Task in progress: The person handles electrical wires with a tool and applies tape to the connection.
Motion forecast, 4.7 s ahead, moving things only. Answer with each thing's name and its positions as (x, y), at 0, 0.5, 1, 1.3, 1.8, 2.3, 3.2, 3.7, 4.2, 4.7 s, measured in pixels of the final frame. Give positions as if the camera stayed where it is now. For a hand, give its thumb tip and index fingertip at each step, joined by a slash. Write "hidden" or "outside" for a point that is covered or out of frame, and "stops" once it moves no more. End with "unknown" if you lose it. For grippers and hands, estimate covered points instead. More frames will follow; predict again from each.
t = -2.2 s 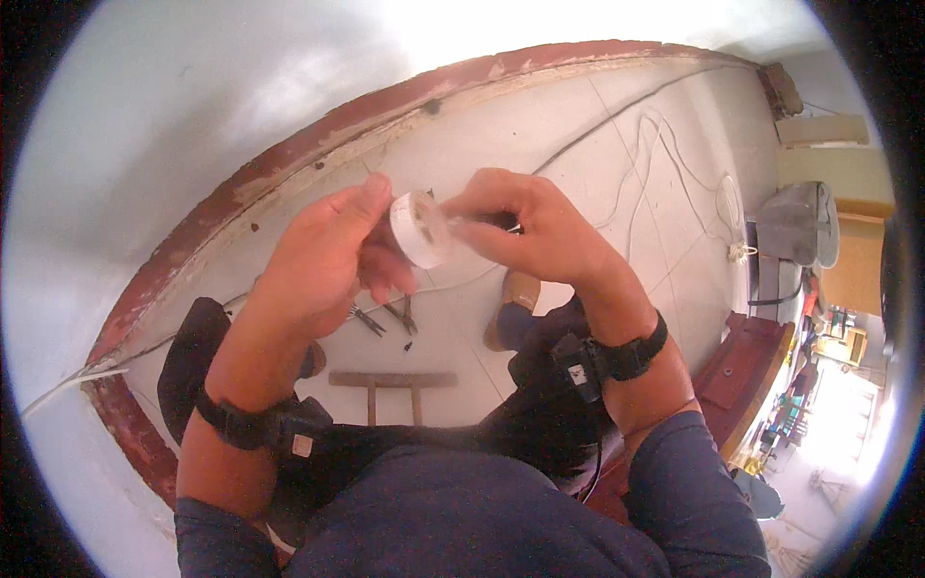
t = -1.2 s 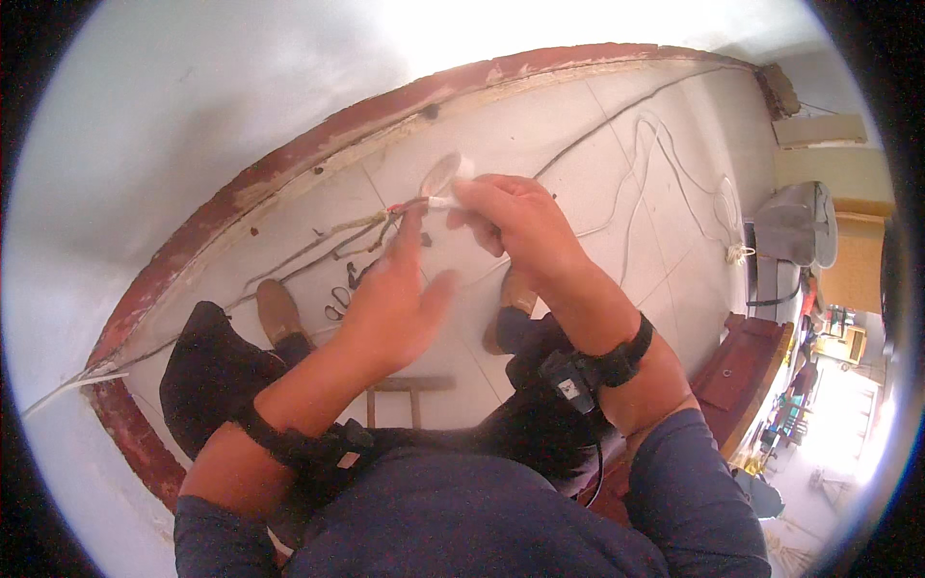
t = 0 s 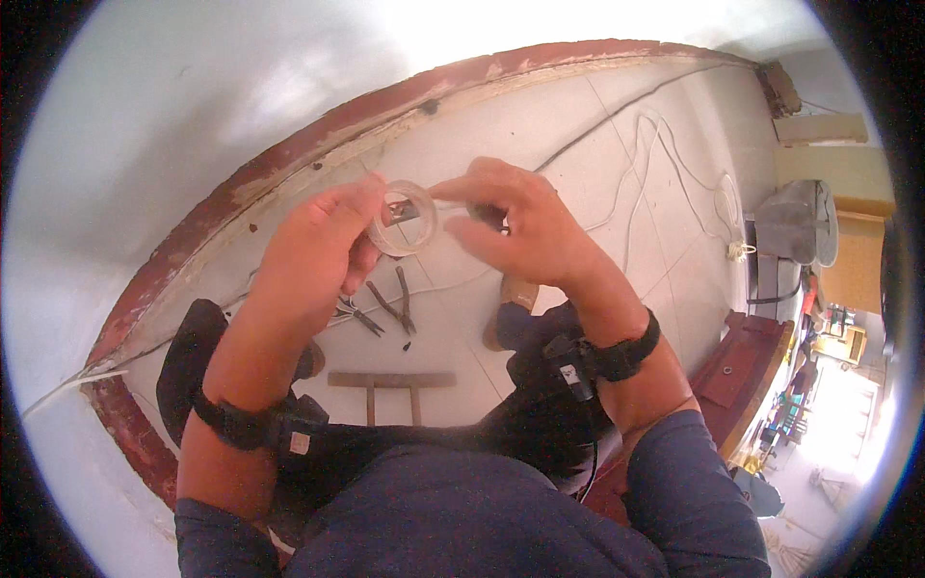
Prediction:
white tape roll: (402, 218) (446, 182) (435, 225) (423, 225) (432, 157) (437, 175) (434, 191) (437, 219) (408, 225) (440, 154)
left hand: (372, 178)/(383, 223) (437, 255)/(433, 223) (428, 237)/(432, 230) (405, 218)/(411, 238) (374, 196)/(404, 208) (430, 252)/(418, 208) (429, 222)/(409, 205) (432, 225)/(432, 217) (375, 185)/(404, 206) (404, 198)/(372, 197)
right hand: (446, 217)/(448, 203) (452, 190)/(458, 220) (458, 181)/(464, 213) (464, 189)/(466, 197) (447, 206)/(455, 197) (465, 223)/(457, 209) (453, 227)/(444, 216) (468, 168)/(468, 208) (457, 202)/(445, 184) (434, 202)/(453, 193)

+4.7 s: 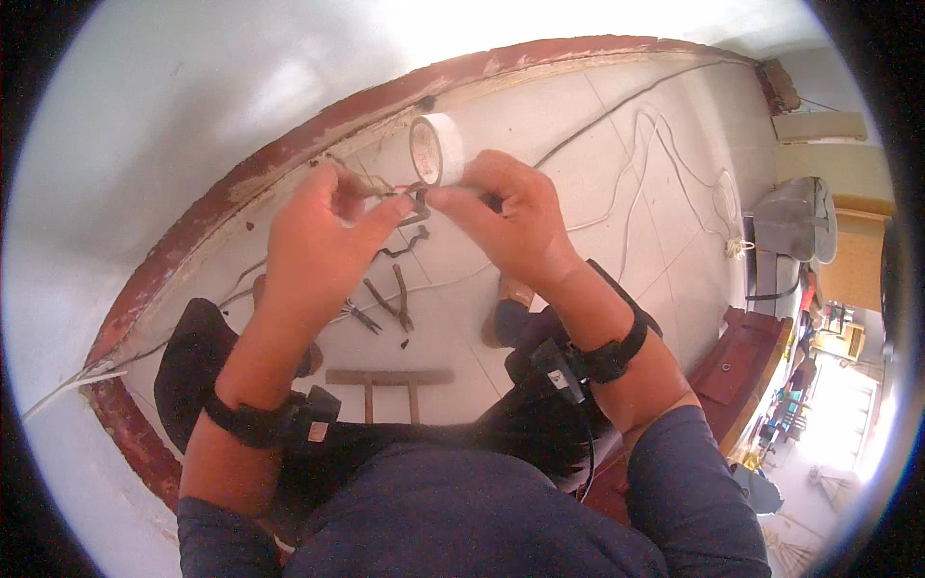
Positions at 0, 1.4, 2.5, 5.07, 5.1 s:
white tape roll: (437, 150) (424, 236) (436, 240) (457, 193) (456, 192)
electrical cable with exposed wires: (418, 189) (421, 215) stops
left hand: (400, 196)/(368, 195) (409, 226)/(412, 222) (398, 219)/(400, 203) (394, 221)/(400, 211) (394, 222)/(399, 211)
right hand: (431, 200)/(450, 190) (443, 210)/(430, 177) (446, 285)/(427, 191) (453, 222)/(431, 158) (453, 223)/(433, 152)

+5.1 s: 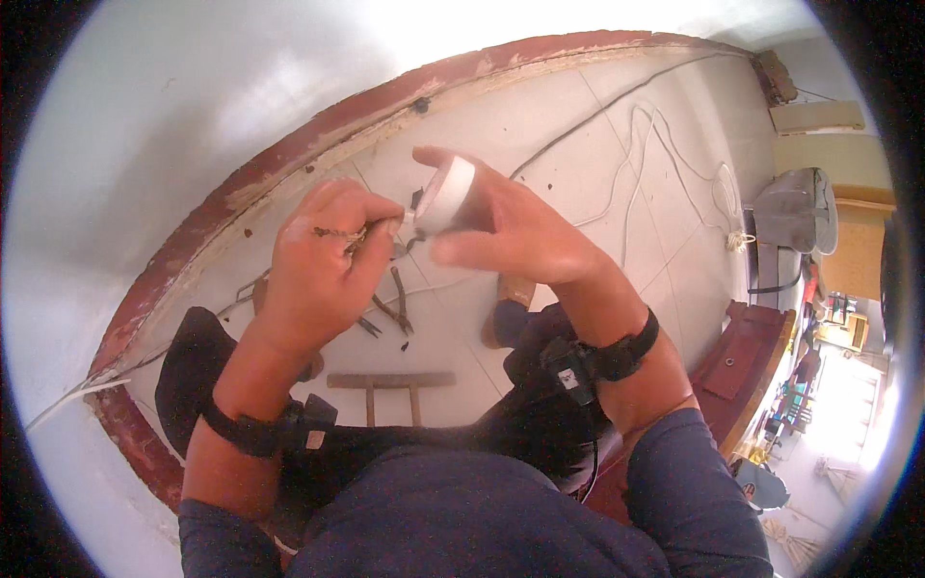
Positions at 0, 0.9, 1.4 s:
white tape roll: (444, 194) (417, 261) (402, 242)
electrical cable with exposed wires: (406, 221) (408, 217) (381, 206)
left hand: (384, 226)/(388, 215) (379, 220)/(384, 209) (371, 207)/(373, 203)
right hand: (440, 225)/(420, 155) (442, 250)/(412, 222) (418, 283)/(402, 192)

